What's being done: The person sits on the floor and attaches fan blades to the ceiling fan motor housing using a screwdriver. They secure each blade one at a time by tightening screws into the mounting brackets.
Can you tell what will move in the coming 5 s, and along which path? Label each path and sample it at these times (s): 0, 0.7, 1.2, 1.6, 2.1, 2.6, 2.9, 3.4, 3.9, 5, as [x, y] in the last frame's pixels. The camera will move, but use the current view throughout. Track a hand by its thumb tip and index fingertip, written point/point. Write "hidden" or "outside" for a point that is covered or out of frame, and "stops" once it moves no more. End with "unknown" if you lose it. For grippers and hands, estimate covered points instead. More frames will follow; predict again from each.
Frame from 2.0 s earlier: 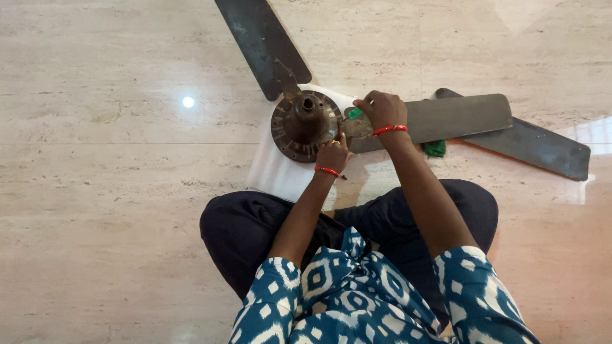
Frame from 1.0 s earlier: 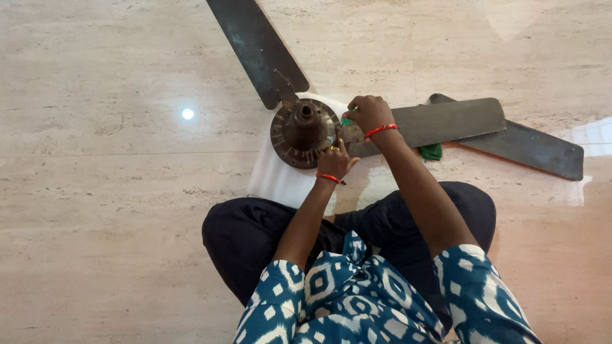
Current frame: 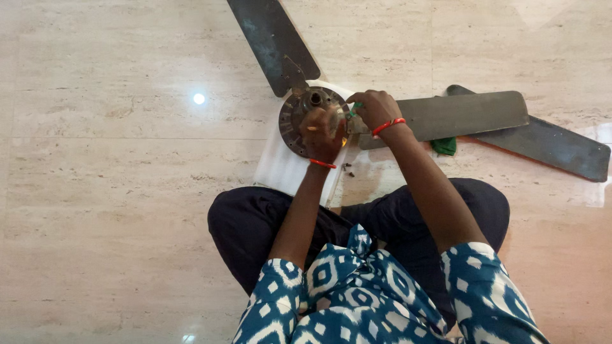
left hand: [343, 121]/[330, 108] [331, 126]/[300, 93] [319, 113]/[302, 87] [335, 111]/[317, 81] [338, 112]/[323, 81] [336, 113]/[321, 81] [336, 113]/[321, 83] [334, 114]/[320, 83] stops
right hand: [357, 111]/[351, 104] [361, 112]/[369, 106] [365, 107]/[368, 106] [371, 118]/[374, 118] [374, 110]/[374, 109] [375, 109]/[377, 109] [374, 115]/[377, 111] [368, 115]/[367, 112] [367, 110]/[370, 112] [359, 115]/[359, 115]

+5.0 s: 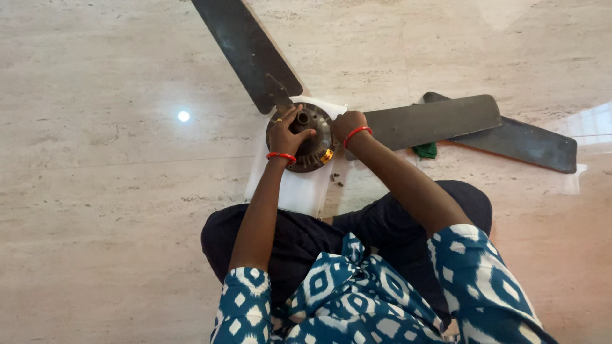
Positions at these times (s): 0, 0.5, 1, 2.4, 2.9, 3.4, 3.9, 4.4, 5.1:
green-handled screwdriver: hidden hidden hidden [360, 171] [338, 179] [365, 159] [390, 157] [389, 163] [383, 168]
left hand: [316, 133]/[301, 104] [315, 132]/[300, 104] [314, 137]/[298, 102] [306, 140]/[287, 103] [313, 162]/[297, 149] [345, 164]/[347, 155] [326, 163]/[327, 157] [327, 160]/[328, 155] [251, 134]/[252, 127]
right hand: [341, 129]/[341, 129] [348, 122]/[351, 124] [341, 126]/[346, 130] [355, 175]/[360, 169] [337, 181]/[341, 178] [350, 161]/[347, 159] [375, 145]/[379, 153] [376, 151]/[380, 157] [377, 151]/[380, 156]

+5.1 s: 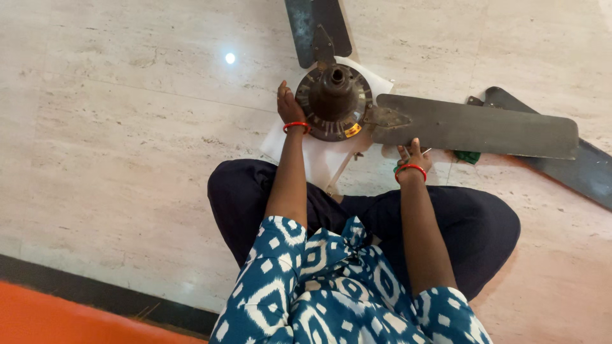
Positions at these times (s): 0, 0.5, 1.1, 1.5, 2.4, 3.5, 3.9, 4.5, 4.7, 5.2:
green-handled screwdriver: [417, 158] [422, 155] [435, 160] [425, 147] [421, 138] [416, 136] stops
left hand: [287, 93]/[290, 87] [286, 94]/[291, 95] [304, 101]/[304, 99] [362, 117]/[365, 110] [368, 115]/[367, 117] [376, 114]/[369, 108] [369, 114]/[373, 110] stops
right hand: [416, 139]/[417, 144] [416, 138]/[418, 146] [425, 146]/[432, 153] [412, 141]/[425, 141] [404, 135]/[417, 132] [400, 135]/[410, 132] stops

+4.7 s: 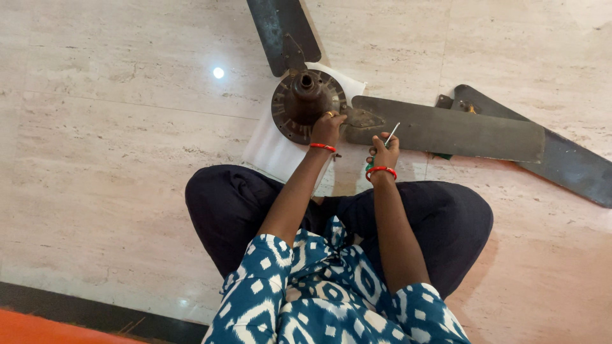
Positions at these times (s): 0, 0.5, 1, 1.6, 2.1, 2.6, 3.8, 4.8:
green-handled screwdriver: [388, 140] [386, 139] [386, 140] [362, 133] [353, 109] [349, 102] [396, 138] [393, 139]
left hand: [340, 120]/[346, 116] [343, 120]/[344, 116] [336, 120]/[345, 101] [304, 128]/[300, 102] [314, 113]/[285, 71] [314, 111]/[290, 72] [339, 114]/[339, 111] [341, 119]/[345, 115]
right hand: [374, 138]/[383, 136] [372, 138]/[381, 136] [372, 139]/[379, 136] [362, 137]/[367, 126] [356, 113]/[357, 112] [350, 114]/[353, 113] [396, 140]/[403, 132] [392, 142]/[397, 134]

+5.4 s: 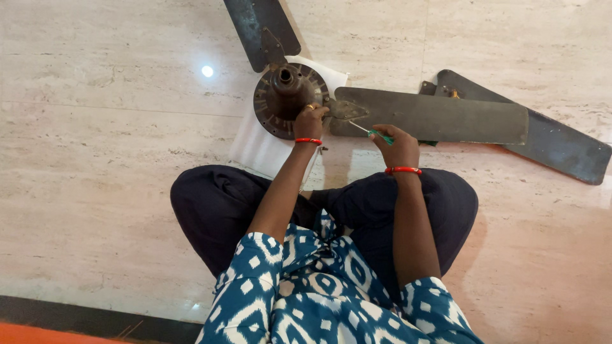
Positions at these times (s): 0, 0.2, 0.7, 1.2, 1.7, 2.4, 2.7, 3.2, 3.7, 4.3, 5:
green-handled screwdriver: [371, 133] [371, 133] [375, 131] [342, 107] [337, 108] [336, 106] [335, 106] [331, 108] [331, 107] [329, 105] [325, 108]
left hand: [321, 114]/[328, 109] [323, 115]/[329, 103] [313, 123]/[312, 105] [293, 122]/[257, 75] [292, 129]/[266, 83] [292, 127]/[266, 82] [292, 122]/[260, 76] [298, 115]/[272, 66] [298, 115]/[277, 67] stops
right hand: [371, 136]/[375, 127] [370, 136]/[375, 127] [373, 130]/[380, 116] [334, 106]/[346, 96] [331, 105]/[342, 98] [331, 104]/[341, 97] [327, 108]/[336, 98] [327, 110]/[331, 99] [325, 109]/[331, 99] [323, 106]/[326, 96] [315, 93]/[330, 94]

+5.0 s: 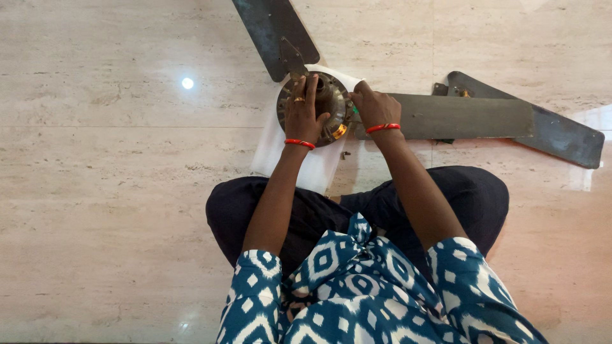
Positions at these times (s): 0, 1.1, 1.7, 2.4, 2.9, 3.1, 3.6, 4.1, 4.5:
left hand: [329, 115]/[315, 74] [298, 93]/[286, 81] [300, 93]/[296, 82] [301, 94]/[300, 84] [303, 95]/[303, 88] stops
right hand: [347, 95]/[360, 95] [361, 106]/[359, 96] [366, 99]/[366, 90] [353, 95]/[378, 96] [360, 94]/[370, 91] [369, 97]/[369, 91] [365, 98]/[365, 92] [351, 97]/[377, 107] [361, 96]/[379, 108]

